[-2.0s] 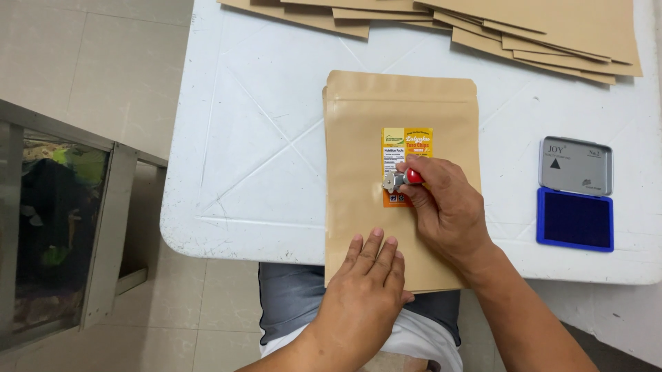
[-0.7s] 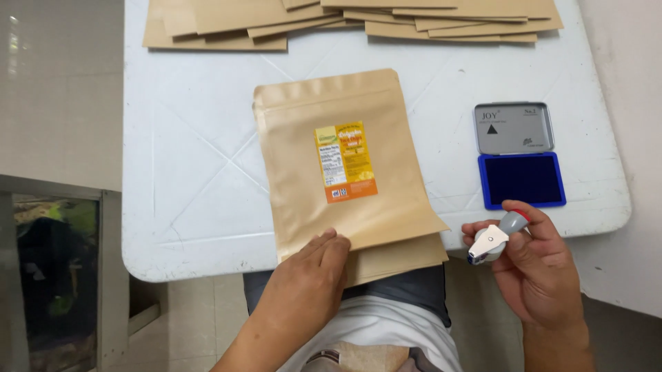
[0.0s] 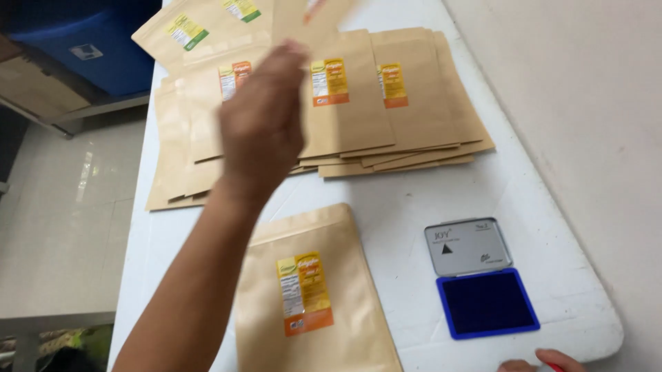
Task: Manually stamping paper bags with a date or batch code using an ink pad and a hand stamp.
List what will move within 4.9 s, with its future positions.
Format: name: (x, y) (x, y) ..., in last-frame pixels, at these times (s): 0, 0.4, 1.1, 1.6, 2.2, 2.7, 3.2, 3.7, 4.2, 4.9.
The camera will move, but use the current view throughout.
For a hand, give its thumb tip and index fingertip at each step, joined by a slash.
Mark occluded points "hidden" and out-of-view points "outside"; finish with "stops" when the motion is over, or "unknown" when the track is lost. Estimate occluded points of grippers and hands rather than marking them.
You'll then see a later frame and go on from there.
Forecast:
hand stamp with red-tipped grey handle: hidden hidden (498, 290) (424, 291) (279, 310) (279, 312) (276, 314) (375, 311) outside outside
kraft paper bag with yellow-orange label: (316, 19) (388, 86) (386, 142) stops
left hand: (291, 84)/(302, 61) (395, 153)/(401, 134) outside outside outside outside outside outside outside outside

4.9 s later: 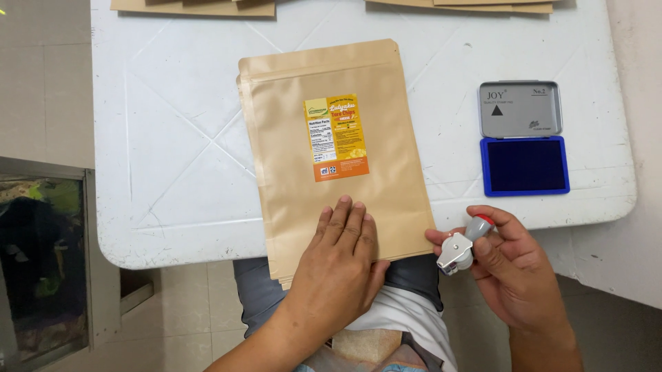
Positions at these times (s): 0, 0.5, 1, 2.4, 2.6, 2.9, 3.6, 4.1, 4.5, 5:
hand stamp with red-tipped grey handle: (463, 245) (469, 249) (488, 243) hidden (568, 204) (582, 139) (452, 146) (315, 120) stops
kraft paper bag with yellow-orange label: (336, 157) (336, 157) (342, 155) outside outside stops
left hand: (388, 260)/(371, 216) (386, 260)/(372, 215) (385, 265)/(369, 235) outside outside (405, 189)/(408, 173) (357, 278)/(336, 218) (351, 245)/(330, 188) stops
right hand: (484, 243)/(472, 212) (487, 246)/(477, 216) (508, 244)/(489, 207) unknown

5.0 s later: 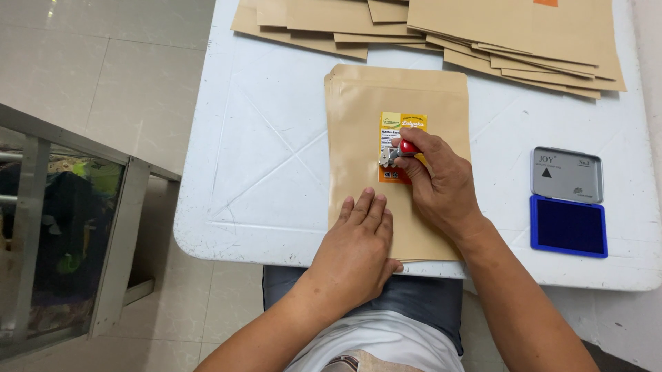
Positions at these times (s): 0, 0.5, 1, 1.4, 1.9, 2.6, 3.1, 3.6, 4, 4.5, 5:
hand stamp with red-tipped grey handle: (397, 152) (395, 149) (397, 154) (491, 219) (488, 224) (476, 220) (474, 223) (497, 231) (574, 237) (627, 240) (635, 249)
kraft paper bag with yellow-orange label: (397, 163) (397, 163) (397, 163) (397, 163) (403, 161) (396, 160) (400, 159) (408, 145) outside outside outside
left hand: (399, 266)/(389, 211) (401, 264)/(388, 210) (401, 262)/(385, 213) (364, 234)/(344, 197) (346, 192)/(326, 166) (340, 186)/(321, 157) (338, 184)/(322, 161) (345, 179)/(346, 181) outside outside outside
right hand: (405, 157)/(403, 133) (401, 158)/(401, 132) (406, 159)/(410, 130) (502, 220)/(512, 192) (500, 227)/(509, 199) (488, 222)/(498, 193) (484, 225)/(492, 197) (510, 238)/(523, 209) (588, 244)/(602, 222) (638, 243)/(659, 232) (652, 254)/outside

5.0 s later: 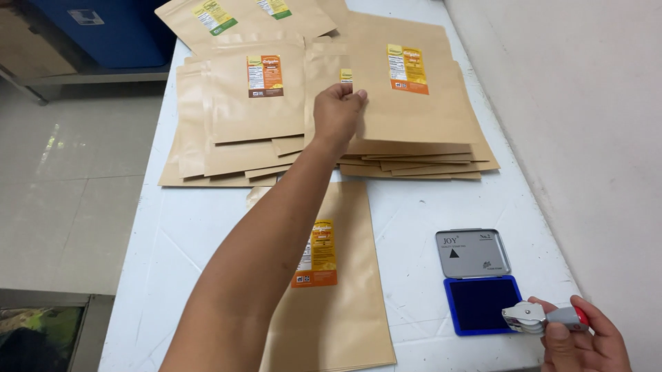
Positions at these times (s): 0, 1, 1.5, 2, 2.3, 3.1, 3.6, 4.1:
hand stamp with red-tipped grey handle: (542, 317) (507, 291) (316, 250) (305, 257) (304, 259) (331, 245) (395, 277) (402, 278)
kraft paper bag with yellow-orange label: (409, 79) (433, 126) stops
left hand: (362, 92)/(359, 95) (299, 359)/(281, 302) (304, 369)/(280, 311) (303, 367)/(280, 310) (303, 367)/(280, 310) (262, 323)/(247, 285) (263, 283)/(245, 263) (268, 287)/(251, 272)
right hand: (553, 322)/(570, 305) (511, 294)/(521, 273) (326, 254)/(320, 231) (315, 259)/(305, 240) (314, 261)/(303, 243) (341, 248)/(343, 223) (400, 278)/(409, 254) (411, 281)/(418, 257)

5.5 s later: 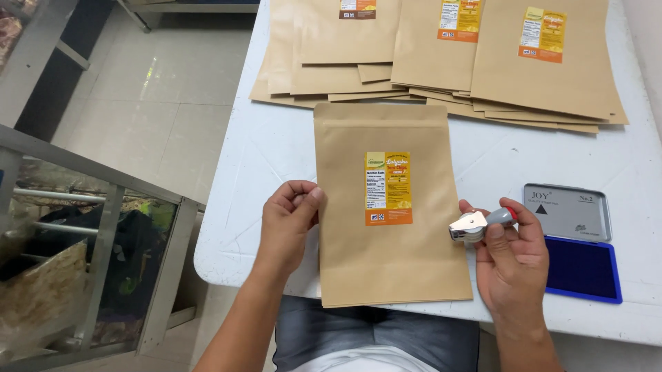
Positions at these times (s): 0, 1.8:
hand stamp with red-tipped grey handle: (481, 223) (591, 328)
kraft paper bag with yellow-orange label: (390, 202) (478, 17)
left hand: (320, 193)/(317, 191) outside
right hand: (493, 228)/(503, 205) (601, 322)/(585, 306)

